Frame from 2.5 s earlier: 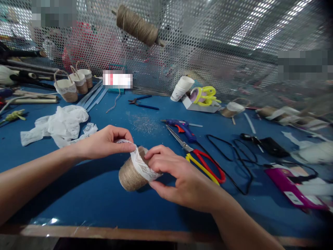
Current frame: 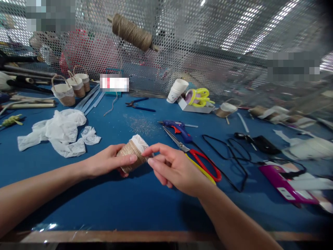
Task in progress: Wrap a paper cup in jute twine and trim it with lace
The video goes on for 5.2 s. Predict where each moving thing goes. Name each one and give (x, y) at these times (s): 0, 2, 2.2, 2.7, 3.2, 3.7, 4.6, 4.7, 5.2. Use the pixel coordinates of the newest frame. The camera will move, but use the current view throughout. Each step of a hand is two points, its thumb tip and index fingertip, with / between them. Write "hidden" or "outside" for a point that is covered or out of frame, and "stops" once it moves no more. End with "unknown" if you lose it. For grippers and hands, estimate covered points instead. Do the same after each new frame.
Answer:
left hand: (140, 157)/(138, 157) (135, 164)/(130, 140) (136, 165)/(130, 140) (138, 166)/(131, 140) (139, 166)/(131, 140) (139, 168)/(132, 142) stops
right hand: (150, 161)/(145, 160) (135, 174)/(141, 175) (139, 169)/(143, 172) (141, 165)/(146, 173) (143, 165)/(146, 170) (147, 159)/(151, 158) (146, 158)/(149, 163) (146, 158)/(149, 163) (144, 160)/(147, 160)

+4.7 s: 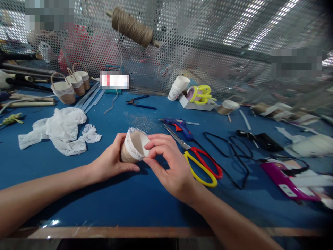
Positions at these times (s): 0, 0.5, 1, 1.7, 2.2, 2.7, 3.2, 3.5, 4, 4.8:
twine-wrapped paper cup with white lace trim: (135, 147) (135, 148) (135, 148) (135, 149) (135, 149) (134, 147) (133, 146) (135, 147) (140, 158) (138, 158)
left hand: (140, 165)/(133, 140) (140, 164)/(133, 141) (139, 163)/(132, 139) (138, 165)/(134, 142) (136, 160)/(134, 143) (137, 164)/(135, 132) (135, 158)/(130, 131) (134, 156)/(132, 136) (137, 169)/(142, 145) (134, 164)/(145, 147)
right hand: (147, 156)/(150, 160) (145, 158)/(148, 158) (146, 157)/(148, 162) (147, 156)/(148, 160) (141, 159)/(147, 155) (147, 153)/(151, 158) (145, 154)/(147, 144) (156, 144)/(154, 134) (153, 143)/(153, 145) (182, 121)/(181, 118)

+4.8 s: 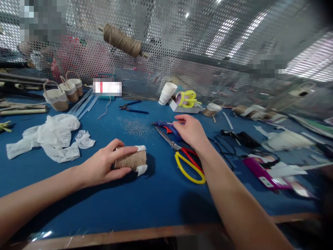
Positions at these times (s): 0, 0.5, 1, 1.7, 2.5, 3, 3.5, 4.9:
twine-wrapped paper cup with white lace trim: (131, 160) (127, 151) (125, 147) (126, 147) (126, 147) (127, 150) (127, 151) (128, 154)
blue hot glue gun: (170, 129) (174, 117) (176, 145) (175, 146) (175, 144) (175, 142) (175, 143) (174, 141)
left hand: (127, 167)/(137, 149) (124, 156)/(131, 140) (122, 153)/(129, 137) (122, 154)/(129, 138) (122, 154)/(129, 138) (123, 156)/(131, 139) (123, 158)/(131, 140) (123, 160)/(133, 141)
right hand: (172, 124)/(171, 121) (173, 129)/(175, 122) (167, 154)/(169, 159) (166, 156)/(173, 160) (166, 155)/(170, 159) (166, 154)/(175, 162) (166, 154)/(181, 163) (166, 151)/(173, 160)

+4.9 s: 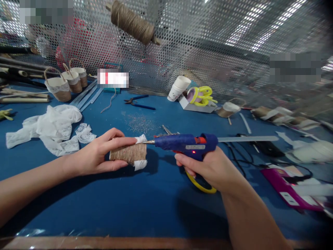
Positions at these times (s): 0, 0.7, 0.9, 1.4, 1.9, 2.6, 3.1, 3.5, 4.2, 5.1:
twine-wrapped paper cup with white lace trim: (130, 153) (130, 153) (130, 153) (128, 149) (129, 149) (130, 151) (128, 148) (130, 153) (126, 139) (128, 144)
blue hot glue gun: (186, 144) (187, 145) (186, 145) (187, 148) (187, 149) (187, 145) (185, 149) (184, 143) (199, 128) (181, 127)
left hand: (123, 160)/(136, 140) (123, 160)/(136, 133) (123, 160)/(138, 136) (124, 156)/(134, 131) (124, 156)/(134, 131) (125, 159)/(136, 131) (123, 156)/(133, 129) (125, 161)/(135, 132) (122, 146)/(126, 122) (125, 142)/(124, 138)
right hand: (174, 155)/(182, 165) (173, 155)/(185, 167) (173, 155)/(184, 167) (172, 159)/(184, 171) (172, 159)/(184, 172) (173, 156)/(182, 167) (171, 160)/(181, 171) (172, 155)/(179, 164) (186, 137)/(193, 148) (142, 159)/(138, 146)

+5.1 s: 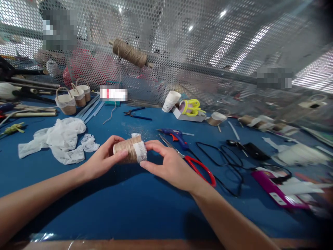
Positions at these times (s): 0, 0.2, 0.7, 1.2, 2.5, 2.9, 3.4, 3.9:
twine-wrapped paper cup with white lace trim: (130, 151) (131, 153) (130, 160) (126, 161) (126, 162) (125, 164) (127, 163) (130, 162)
left hand: (127, 149)/(126, 146) (131, 161)/(126, 140) (132, 164)/(133, 163) (121, 140)/(127, 143) (117, 138)/(119, 137) (128, 151)/(129, 141) (127, 154)/(135, 149) (130, 155)/(127, 138)
right hand: (142, 163)/(139, 152) (143, 158)/(140, 159) (139, 166)/(139, 170) (141, 170)/(140, 172) (142, 170)/(140, 171) (141, 172)/(139, 174) (142, 169)/(139, 169) (144, 164)/(141, 166)

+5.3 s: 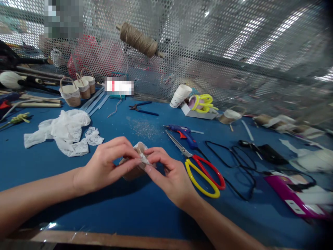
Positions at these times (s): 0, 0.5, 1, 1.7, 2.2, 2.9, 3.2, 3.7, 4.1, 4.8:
twine-wrapped paper cup with white lace trim: (135, 163) (133, 161) (131, 162) (130, 172) (131, 163) (136, 162) (135, 161) (135, 164) stops
left hand: (137, 159)/(139, 161) (134, 146)/(129, 150) (134, 146)/(128, 150) (136, 150)/(142, 152) (140, 158)/(140, 150) (145, 173)/(141, 150) (144, 170)/(140, 150) (144, 166)/(140, 151) (143, 162)/(139, 151) (137, 150)/(141, 152)
right hand: (146, 166)/(145, 168) (148, 167)/(149, 173) (147, 171)/(147, 175) (148, 175)/(150, 181) (144, 172)/(145, 166) (154, 156)/(146, 164) (148, 161)/(150, 165) (150, 156)/(146, 161) (149, 156)/(146, 166) (144, 162)/(144, 168)

